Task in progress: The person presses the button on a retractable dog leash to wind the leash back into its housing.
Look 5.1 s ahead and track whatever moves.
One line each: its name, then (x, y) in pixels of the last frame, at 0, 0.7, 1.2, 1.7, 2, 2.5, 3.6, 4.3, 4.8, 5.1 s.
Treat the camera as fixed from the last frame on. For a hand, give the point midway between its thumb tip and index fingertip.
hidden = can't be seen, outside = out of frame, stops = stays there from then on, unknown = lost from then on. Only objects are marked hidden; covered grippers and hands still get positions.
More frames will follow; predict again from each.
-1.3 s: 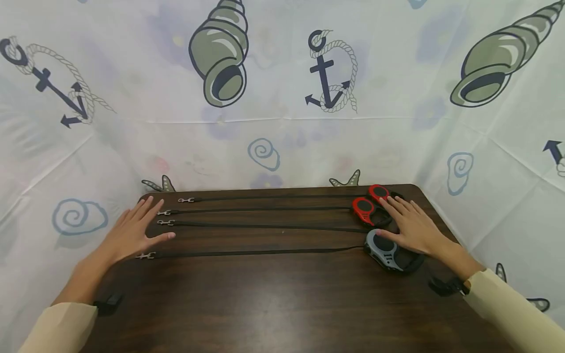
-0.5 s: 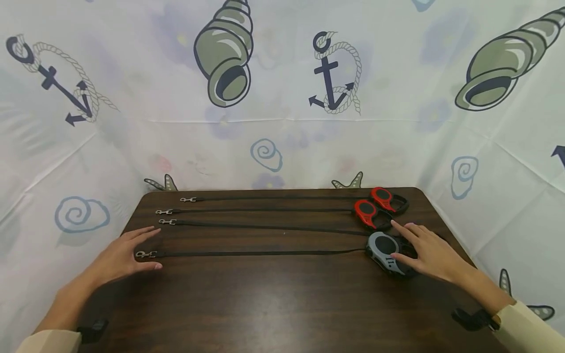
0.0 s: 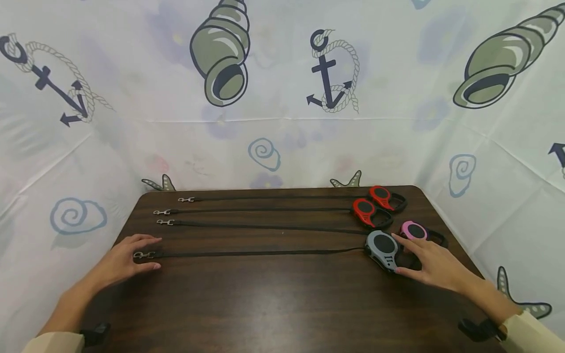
gray retractable dog leash: (388, 251) (388, 251) (386, 251) (386, 251) (387, 251) (386, 249) (393, 235) (397, 236) (398, 231) (397, 229)
left hand: (154, 253) (151, 258) (150, 256) (150, 256) (149, 254) (146, 252) (143, 250) (144, 240) (143, 235) (143, 234)
right hand: (385, 253) (381, 264) (381, 264) (382, 262) (383, 263) (384, 260) (391, 234) (398, 222) (402, 216) (401, 215)

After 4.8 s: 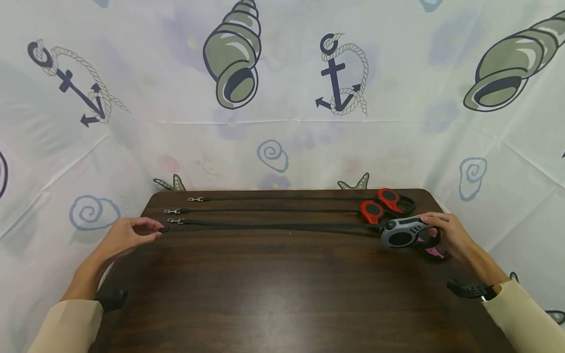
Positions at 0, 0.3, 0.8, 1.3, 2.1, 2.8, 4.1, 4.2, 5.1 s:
gray retractable dog leash: (406, 233) (405, 231) (405, 230) (402, 230) (398, 229) (390, 229) (375, 231) (373, 231) (362, 230)
left hand: (155, 232) (155, 231) (153, 232) (153, 230) (158, 229) (163, 229) (182, 225) (183, 226) (190, 228)
right hand: (411, 219) (410, 217) (409, 215) (405, 218) (397, 220) (390, 219) (375, 221) (373, 221) (362, 220)

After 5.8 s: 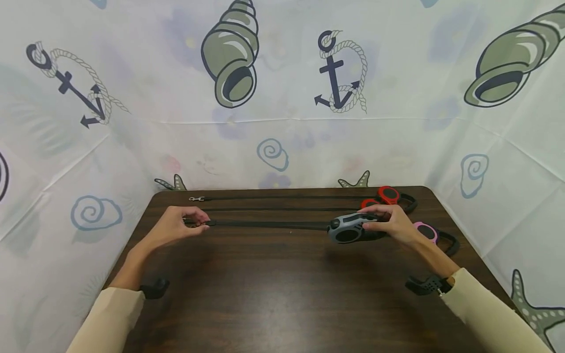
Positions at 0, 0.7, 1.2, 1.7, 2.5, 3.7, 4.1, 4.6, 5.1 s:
gray retractable dog leash: (354, 228) (346, 228) (339, 228) (335, 229) (328, 229) (309, 231) (306, 232) stops
left hand: (201, 225) (211, 226) (217, 226) (224, 227) (236, 226) (255, 228) (261, 228) (266, 230) (268, 232)
right hand: (354, 220) (347, 219) (340, 219) (336, 219) (328, 219) (309, 222) (306, 222) stops

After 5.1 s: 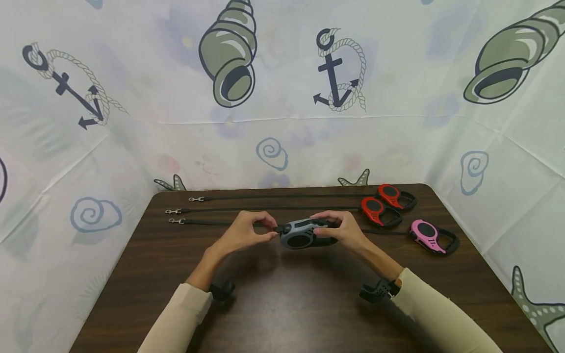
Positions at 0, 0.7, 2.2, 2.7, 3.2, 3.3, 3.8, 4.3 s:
gray retractable dog leash: (305, 234) (308, 245) (317, 248) stops
left hand: (268, 232) (277, 243) (289, 244) (289, 243) (284, 241) (281, 240) (256, 232) (216, 225)
right hand: (306, 224) (308, 230) (319, 238) (319, 239) (329, 233) (333, 232) (355, 231) (384, 232)

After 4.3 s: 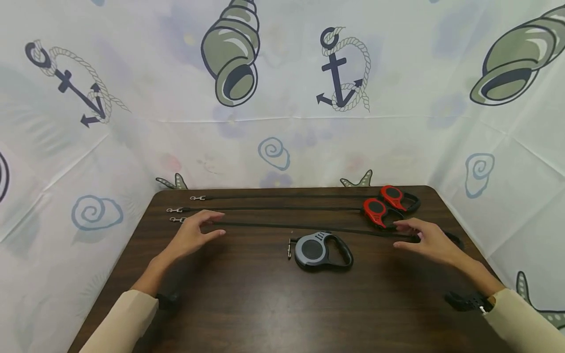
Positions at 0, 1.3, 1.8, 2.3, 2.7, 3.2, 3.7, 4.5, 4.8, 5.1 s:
pink retractable dog leash: (454, 240) (454, 240) (430, 242) (429, 242) (428, 243) (428, 241) (427, 240) (429, 236) (430, 234) (432, 230)
left hand: (217, 224) (183, 223) (182, 224) (182, 223) (181, 223) (180, 224) (179, 224) (179, 219) stops
right hand: (387, 234) (425, 244) (426, 248) (425, 248) (424, 247) (425, 246) (426, 245) (429, 240) (431, 234) (433, 229)

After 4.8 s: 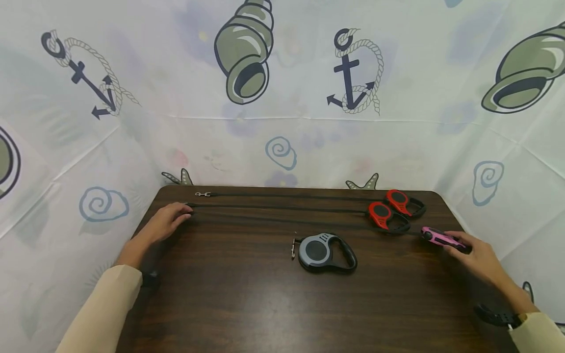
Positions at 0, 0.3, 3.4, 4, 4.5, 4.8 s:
pink retractable dog leash: (444, 239) (446, 235) (451, 230) (451, 230) (447, 231) (444, 230)
left hand: (184, 214) (183, 212) (169, 219) (169, 220) (172, 221) (174, 220)

